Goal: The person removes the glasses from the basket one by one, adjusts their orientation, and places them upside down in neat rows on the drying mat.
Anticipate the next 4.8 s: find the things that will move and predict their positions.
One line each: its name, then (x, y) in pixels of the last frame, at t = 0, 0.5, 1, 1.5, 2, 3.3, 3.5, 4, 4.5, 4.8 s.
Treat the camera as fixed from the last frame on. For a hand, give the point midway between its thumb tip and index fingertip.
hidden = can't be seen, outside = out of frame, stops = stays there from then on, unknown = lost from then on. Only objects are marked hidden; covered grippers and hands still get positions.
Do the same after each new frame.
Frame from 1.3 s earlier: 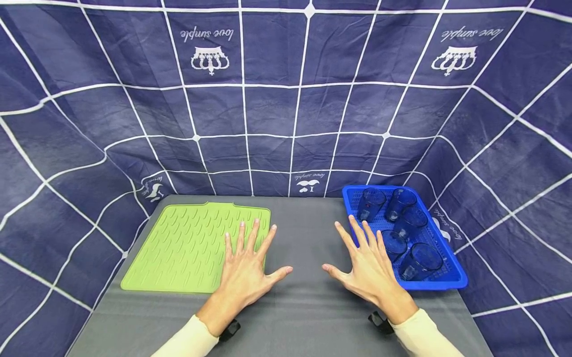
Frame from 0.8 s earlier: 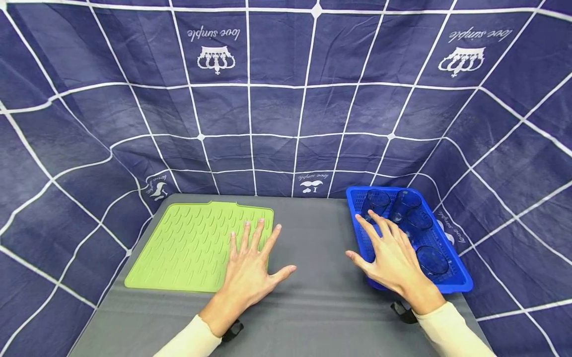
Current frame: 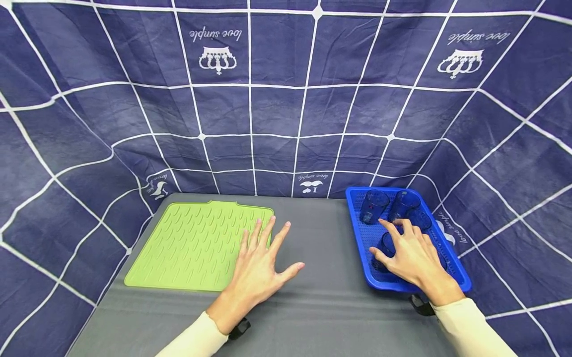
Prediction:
translucent dark blue drinking glass: (386, 251) (387, 251) (386, 251) (388, 244) (388, 233) (349, 231) (344, 231) (331, 233) (325, 234) (325, 235)
left hand: (292, 246) (298, 248) (303, 248) (306, 245) (309, 240) (323, 235) (324, 235) (323, 236) stops
right hand: (374, 236) (381, 243) (381, 244) (385, 234) (384, 224) (357, 222) (353, 222) (343, 224) (340, 226) (338, 227)

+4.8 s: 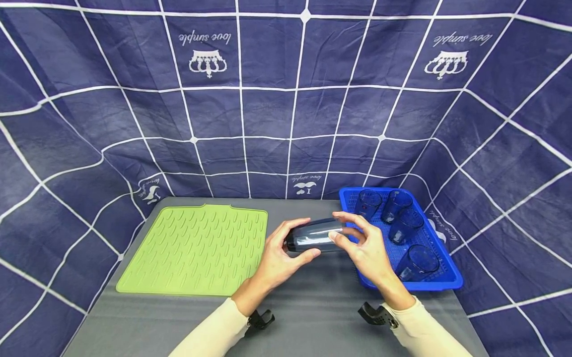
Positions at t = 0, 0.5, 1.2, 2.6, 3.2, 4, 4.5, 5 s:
translucent dark blue drinking glass: (316, 235) (309, 237) (301, 239) (287, 235) (283, 233) (273, 230) (268, 227) (262, 224)
left hand: (312, 239) (306, 240) (297, 242) (277, 233) (275, 230) (264, 227) (259, 224) (252, 221)
right hand: (330, 227) (323, 229) (316, 231) (303, 230) (300, 229) (297, 228) (301, 227) (307, 223)

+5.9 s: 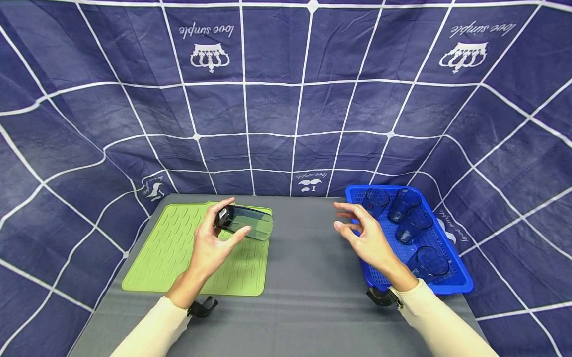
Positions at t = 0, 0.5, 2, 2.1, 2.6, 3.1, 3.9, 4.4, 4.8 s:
translucent dark blue drinking glass: (246, 221) (234, 218) (204, 210) (202, 210) (193, 210) (186, 211) (180, 213) stops
left hand: (235, 216) (222, 212) (193, 200) (191, 200) (182, 199) (174, 200) (169, 203) (172, 201) (174, 201)
right hand: (333, 216) (341, 209) (364, 194) (365, 193) (370, 191) (371, 190) (372, 192) (369, 194) (369, 195)

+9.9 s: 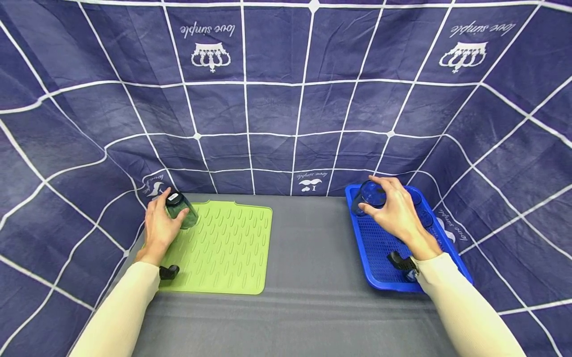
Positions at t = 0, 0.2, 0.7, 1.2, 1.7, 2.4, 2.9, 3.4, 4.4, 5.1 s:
translucent dark blue drinking glass: (368, 197) (367, 198) (360, 200) (356, 203) (350, 207) (343, 214) (336, 217) (327, 222) (317, 225) (313, 229)
left hand: (169, 200) (169, 198) (178, 196) (192, 196) (211, 198) (235, 204) (249, 210) (264, 218) (288, 228) (296, 232)
right hand: (365, 192) (363, 192) (357, 194) (352, 198) (347, 202) (341, 207) (335, 212) (330, 217) (328, 222) (327, 224)

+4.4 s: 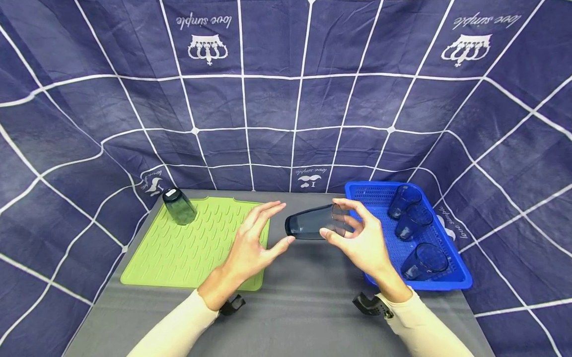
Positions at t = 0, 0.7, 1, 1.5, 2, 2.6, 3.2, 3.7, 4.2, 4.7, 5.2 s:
translucent dark blue drinking glass: (315, 222) (310, 226) (309, 227) (304, 229) (300, 230) (299, 232) (297, 234) (293, 236) (289, 236) (279, 236) (269, 235)
left hand: (286, 224) (294, 229) (295, 230) (296, 231) (295, 233) (293, 236) (291, 238) (287, 240) (282, 241) (272, 240) (261, 238)
right hand: (326, 219) (324, 221) (325, 221) (321, 222) (318, 224) (316, 226) (314, 228) (310, 230) (310, 232) (315, 234) (332, 236)

